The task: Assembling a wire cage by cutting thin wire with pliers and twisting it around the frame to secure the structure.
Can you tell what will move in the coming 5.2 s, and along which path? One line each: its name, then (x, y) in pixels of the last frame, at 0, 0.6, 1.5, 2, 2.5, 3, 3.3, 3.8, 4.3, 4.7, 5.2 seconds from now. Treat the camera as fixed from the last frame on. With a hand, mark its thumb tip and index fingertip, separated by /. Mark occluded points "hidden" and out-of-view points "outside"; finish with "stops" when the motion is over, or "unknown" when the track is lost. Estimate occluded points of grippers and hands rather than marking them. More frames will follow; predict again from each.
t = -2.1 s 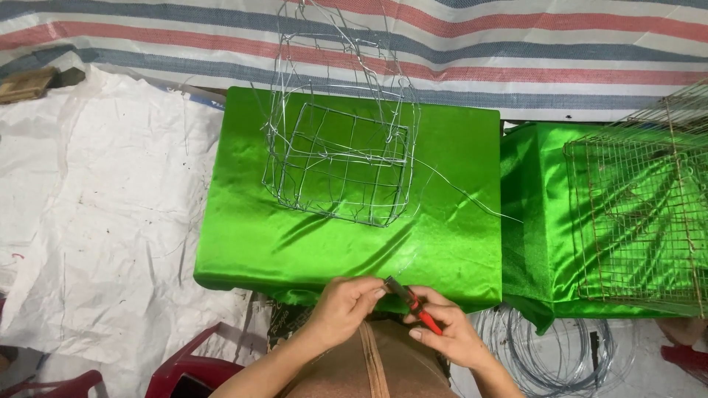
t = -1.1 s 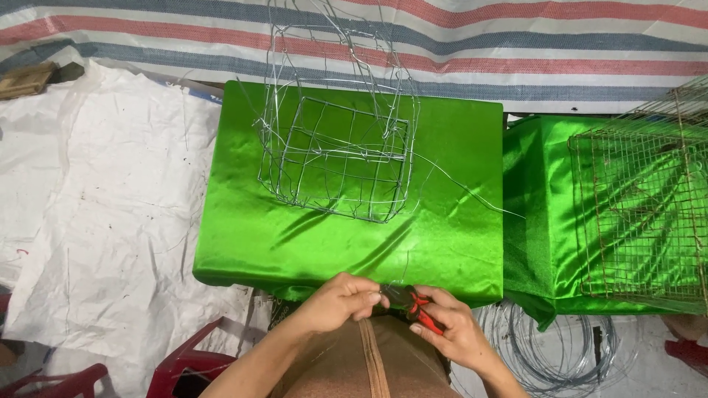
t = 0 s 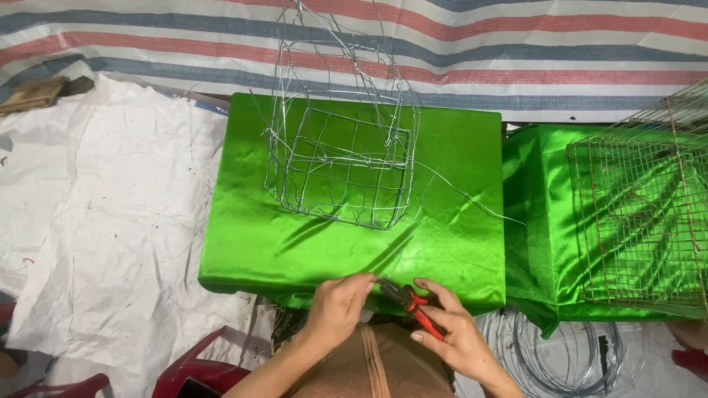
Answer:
red and black pliers: (413, 303) (422, 300) (420, 301) (416, 301) (413, 302) (415, 303) (414, 309) (445, 306) (462, 299) (449, 304) (420, 324)
thin wire strand: (373, 281) (383, 288) (383, 288) (380, 287) (378, 288) (380, 288) (382, 289) (356, 292) (334, 293) (388, 294) (381, 309)
left hand: (370, 285)/(377, 285) (379, 297)/(392, 300) (386, 295)/(381, 314) (380, 293)/(381, 311) (379, 294)/(387, 302) (380, 297)/(388, 301) (383, 297)/(394, 294) (330, 294)/(338, 289) (304, 298)/(307, 295) (385, 311)/(391, 293) (381, 318)/(386, 312)
right hand: (411, 336)/(405, 314) (420, 315)/(424, 300) (424, 318)/(425, 303) (416, 322)/(418, 303) (413, 324)/(414, 305) (416, 322)/(414, 304) (408, 338)/(403, 322) (445, 335)/(436, 319) (458, 325)/(454, 309) (447, 329)/(443, 314) (416, 353)/(409, 333)

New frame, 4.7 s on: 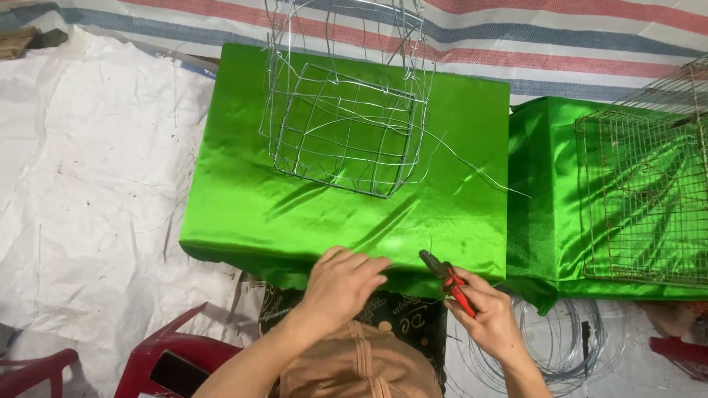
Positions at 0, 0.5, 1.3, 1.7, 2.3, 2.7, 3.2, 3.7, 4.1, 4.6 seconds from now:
red and black pliers: (450, 279) (420, 297) (410, 311) (407, 316) (406, 313) (402, 317) (376, 300) (353, 272) (378, 267) (394, 249)
thin wire strand: (387, 266) (381, 279) (367, 295) (366, 298) (362, 303) (357, 306) (333, 285) (306, 266) (329, 266) (353, 225)
left hand: (385, 282)/(392, 264) (381, 288)/(387, 282) (375, 301)/(380, 294) (371, 301)/(378, 295) (358, 302)/(361, 316) (353, 306)/(360, 320) (337, 290)/(330, 300) (310, 270)/(301, 284) (322, 264)/(330, 272) (355, 227)/(363, 223)
right hand: (446, 304)/(443, 289) (416, 326)/(408, 306) (405, 336)/(402, 321) (400, 343)/(394, 325) (406, 347)/(390, 329) (404, 352)/(391, 340) (382, 334)/(369, 321) (354, 295)/(351, 290) (389, 296)/(379, 287) (393, 265)/(394, 249)

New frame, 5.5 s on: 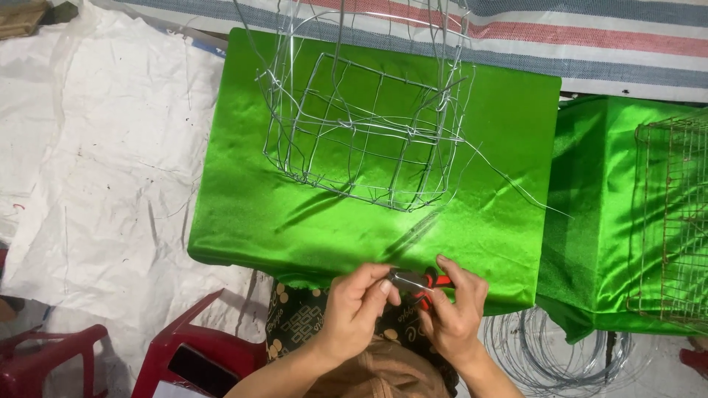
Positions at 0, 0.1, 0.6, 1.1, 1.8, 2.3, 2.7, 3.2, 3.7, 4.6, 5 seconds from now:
red and black pliers: (426, 285) (427, 288) (426, 294) (436, 323) (445, 292) (424, 311) (424, 312) (427, 316) (430, 314) (435, 304) (489, 291)
thin wire strand: (391, 279) (392, 282) (391, 282) (389, 308) (377, 291) (382, 294) (379, 292) (383, 298) (385, 297) (394, 286) (407, 277)
left hand: (390, 284)/(399, 277) (392, 289)/(402, 280) (387, 292)/(397, 294) (387, 319)/(392, 319) (376, 295)/(386, 283) (381, 302)/(389, 310) (380, 300)/(390, 287) (380, 305)/(394, 308) (384, 305)/(394, 294) (396, 294)/(404, 300) (341, 278)/(349, 254)
right hand: (415, 292)/(429, 286) (418, 294)/(427, 283) (425, 303)/(424, 295) (435, 348)/(428, 339) (449, 321)/(444, 297) (418, 341)/(409, 309) (419, 343)/(412, 320) (424, 340)/(421, 330) (434, 329)/(433, 325) (436, 318)/(435, 307) (473, 314)/(466, 303)

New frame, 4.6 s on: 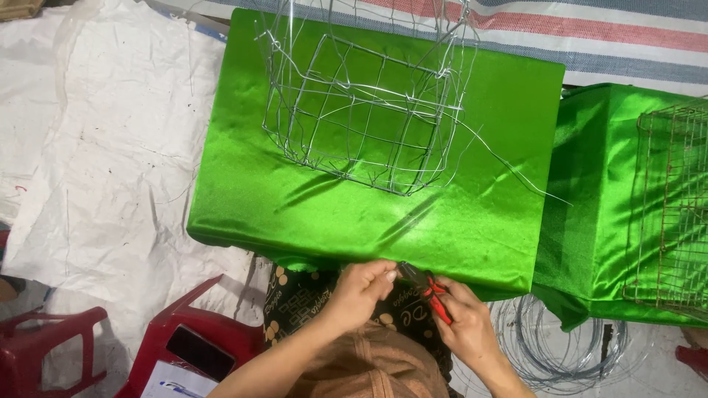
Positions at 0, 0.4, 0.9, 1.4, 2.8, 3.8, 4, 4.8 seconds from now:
red and black pliers: (429, 287) (484, 275) (523, 245) (475, 210) (481, 205) stops
thin wire strand: (389, 271) (402, 263) (306, 235) hidden (405, 199) (365, 182) (365, 180) (399, 192)
unfinished silver wire cage: (363, 84) (363, 84) (363, 84) (363, 84) (363, 84) (363, 84) (363, 84) (378, 77)
left hand: (391, 278)/(399, 284) (338, 261)/(345, 237) (297, 245)/(306, 237) (394, 238)/(408, 240) (357, 205)/(350, 185) (282, 190)/(286, 182) (277, 188)/(273, 175) (356, 173)/(351, 156)
right hand: (430, 304)/(430, 292) (467, 300)/(460, 289) (500, 277)/(484, 257) (458, 231)/(471, 215) (416, 204)/(406, 200) (502, 230)/(500, 220) (480, 224)/(476, 214) (445, 207)/(436, 202)

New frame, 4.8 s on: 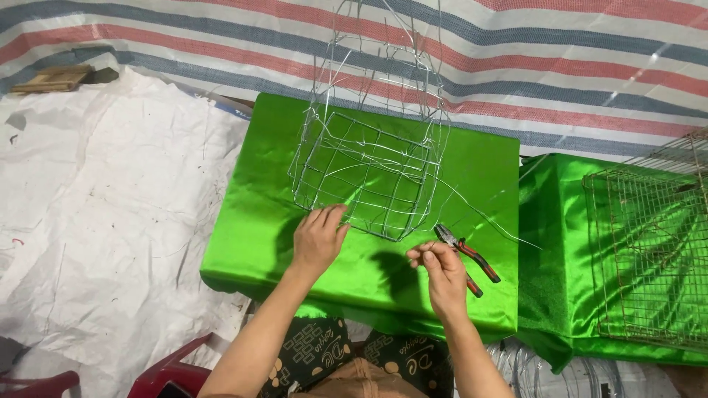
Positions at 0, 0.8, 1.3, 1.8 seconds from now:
thin wire strand: (387, 239) (406, 232) (390, 214) (399, 214)
unfinished silver wire cage: (368, 145) (387, 141) stops
left hand: (349, 224)/(345, 209) (364, 225)/(372, 215) (368, 226)/(375, 217) (340, 220)/(334, 210)
right hand: (428, 251)/(420, 247) (407, 237)/(405, 230) (384, 216)/(381, 199) (389, 216)/(392, 201)

